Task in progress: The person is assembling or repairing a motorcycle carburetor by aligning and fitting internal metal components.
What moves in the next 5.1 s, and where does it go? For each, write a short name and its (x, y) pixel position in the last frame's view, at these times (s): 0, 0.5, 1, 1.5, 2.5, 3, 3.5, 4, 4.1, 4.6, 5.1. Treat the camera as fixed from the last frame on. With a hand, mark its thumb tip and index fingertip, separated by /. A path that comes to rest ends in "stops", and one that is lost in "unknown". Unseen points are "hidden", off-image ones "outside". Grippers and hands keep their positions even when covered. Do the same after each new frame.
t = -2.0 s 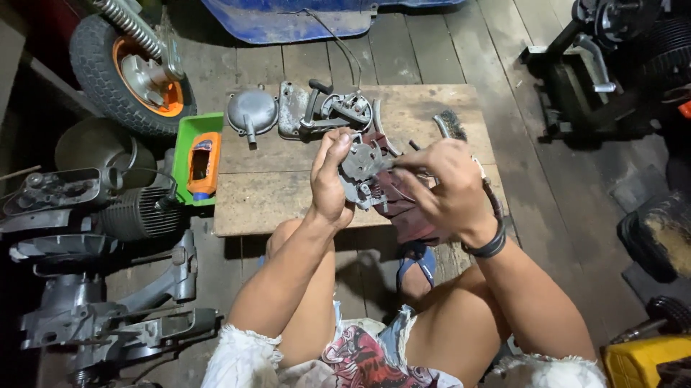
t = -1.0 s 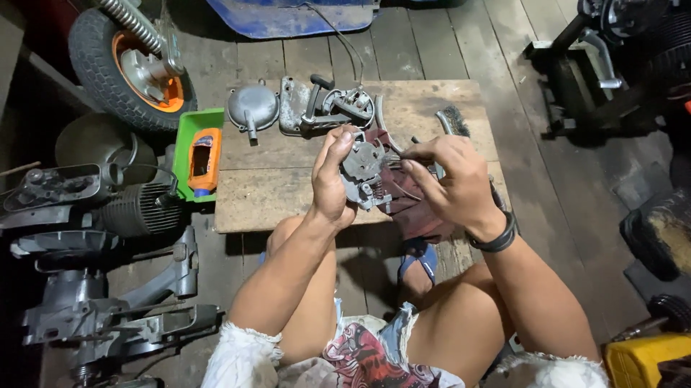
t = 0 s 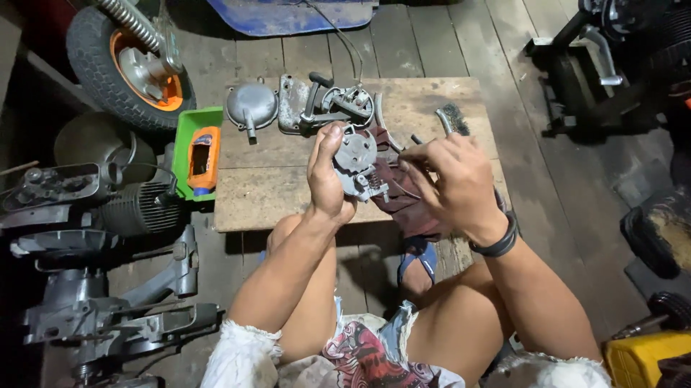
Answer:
round gray metal assembly with spring: (357, 163) (356, 165) (353, 162) (358, 163) (354, 161) (358, 159) (344, 113) (288, 136) (290, 134) (298, 147) (295, 146)
small thin metal tool: (396, 161) (378, 171) (385, 163) (380, 164) (382, 162) (381, 159) (388, 105) (331, 141) (326, 144) (319, 153) (320, 157)
left hand: (333, 128)/(340, 126) (334, 132)/(340, 128) (332, 129)/(336, 124) (338, 133)/(340, 126) (333, 130)/(337, 125) (335, 128)/(338, 125) (355, 85)/(341, 73) (266, 98)/(275, 98) (267, 98)/(277, 95) (280, 112)/(288, 98) (278, 114)/(280, 95)
right hand: (402, 166)/(405, 155) (384, 175)/(386, 168) (392, 169)/(393, 160) (388, 170)/(388, 160) (392, 164)/(392, 157) (393, 164)/(390, 157) (400, 109)/(398, 106) (343, 142)/(339, 134) (339, 144)/(337, 135) (330, 153)/(326, 144) (327, 159)/(324, 152)

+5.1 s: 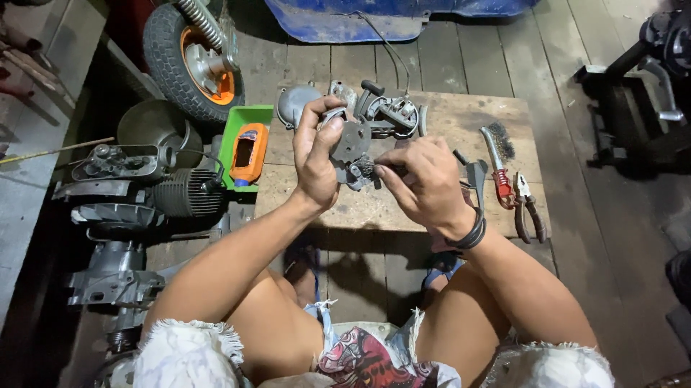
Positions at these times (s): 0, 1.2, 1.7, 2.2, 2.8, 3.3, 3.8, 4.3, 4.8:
left hand: (341, 119)/(343, 102) (334, 123)/(333, 103) (333, 122)/(332, 104) (341, 128)/(335, 105) (341, 129)/(335, 106) (337, 128)/(331, 107) stops

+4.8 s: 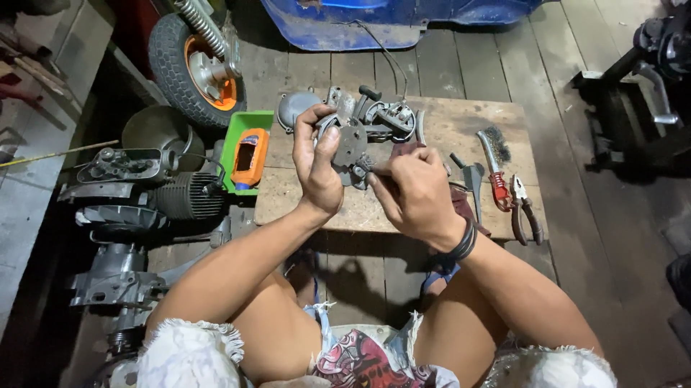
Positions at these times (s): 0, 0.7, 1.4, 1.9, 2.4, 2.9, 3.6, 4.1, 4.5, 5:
small thin metal tool: (367, 170) (388, 150) (384, 161) (382, 165) (382, 169) (381, 169) stops
left hand: (333, 129)/(328, 108) (329, 125)/(332, 107) (334, 126)/(342, 114) stops
right hand: (370, 175)/(374, 170) (398, 152)/(396, 145) (398, 163)/(394, 154) (397, 168)/(396, 162) (396, 171)/(393, 165) (393, 169)/(390, 163) (388, 168)/(388, 164) (389, 166)/(386, 163) (391, 162)/(387, 158) (386, 167)/(384, 161)

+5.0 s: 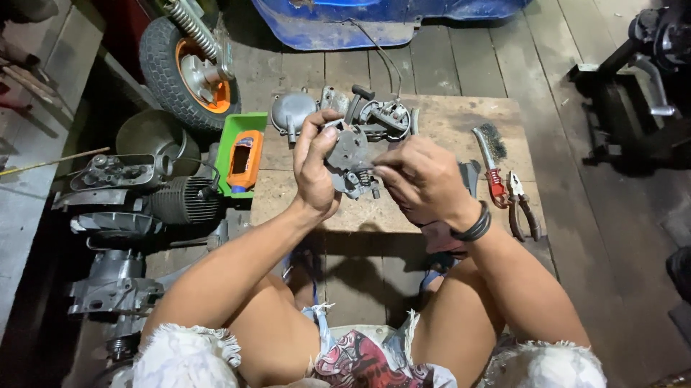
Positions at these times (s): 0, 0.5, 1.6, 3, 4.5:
right hand: (380, 164)/(377, 159) (376, 171)/(370, 163) (371, 172)/(369, 164) (381, 168)/(378, 161) (407, 159)/(405, 157)

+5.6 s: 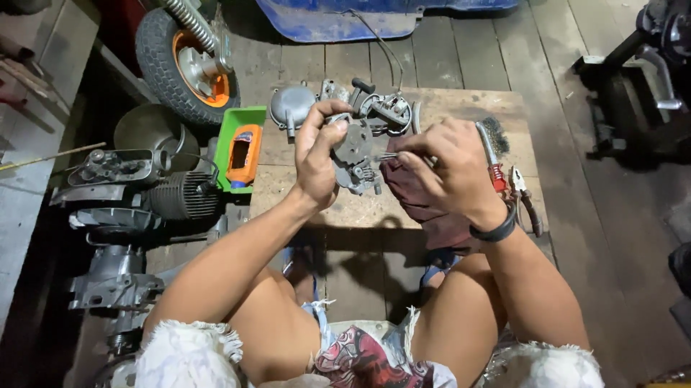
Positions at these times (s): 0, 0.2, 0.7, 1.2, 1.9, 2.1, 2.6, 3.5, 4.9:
round gray metal assembly with spring: (352, 152) (353, 152) (399, 195) (493, 282) (540, 327) (478, 202) (372, 119) (365, 118) (362, 117)
small thin metal tool: (388, 156) (376, 166) (378, 163) (380, 161) (394, 149) (399, 144) (418, 125) (390, 129) (383, 132)
left hand: (339, 122)/(343, 108) (343, 122)/(345, 107) (408, 202)/(414, 177) (529, 317)/(587, 346) (475, 229)/(497, 216) (469, 204)/(483, 188) (352, 95)/(351, 82) (346, 92)/(344, 89) (354, 95)/(346, 90)
right hand: (394, 156)/(392, 150) (382, 166)/(380, 160) (419, 129)/(421, 125) (394, 162)/(397, 154) (405, 149)/(408, 148) (410, 151)/(407, 137) (422, 127)/(421, 119) (392, 133)/(395, 125) (389, 133)/(386, 129)

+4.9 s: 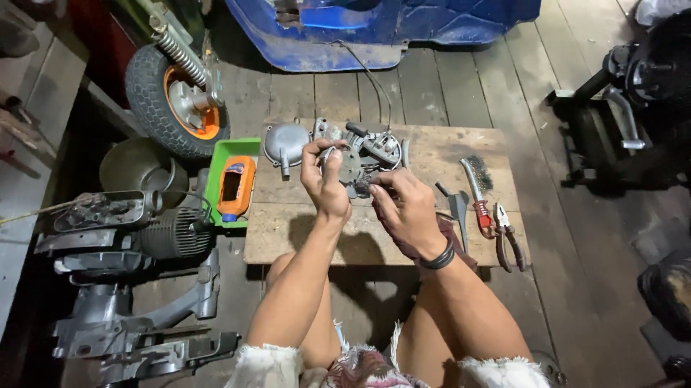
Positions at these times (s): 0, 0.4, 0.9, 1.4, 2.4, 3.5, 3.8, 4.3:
round gray metal assembly with spring: (348, 169) (343, 170) (342, 166) (344, 166) (334, 164) stops
left hand: (339, 149)/(332, 143) (333, 148)/(327, 143) (331, 144)/(327, 140) (336, 145)/(330, 141) (317, 143)/(312, 138) (326, 146)/(321, 142) stops

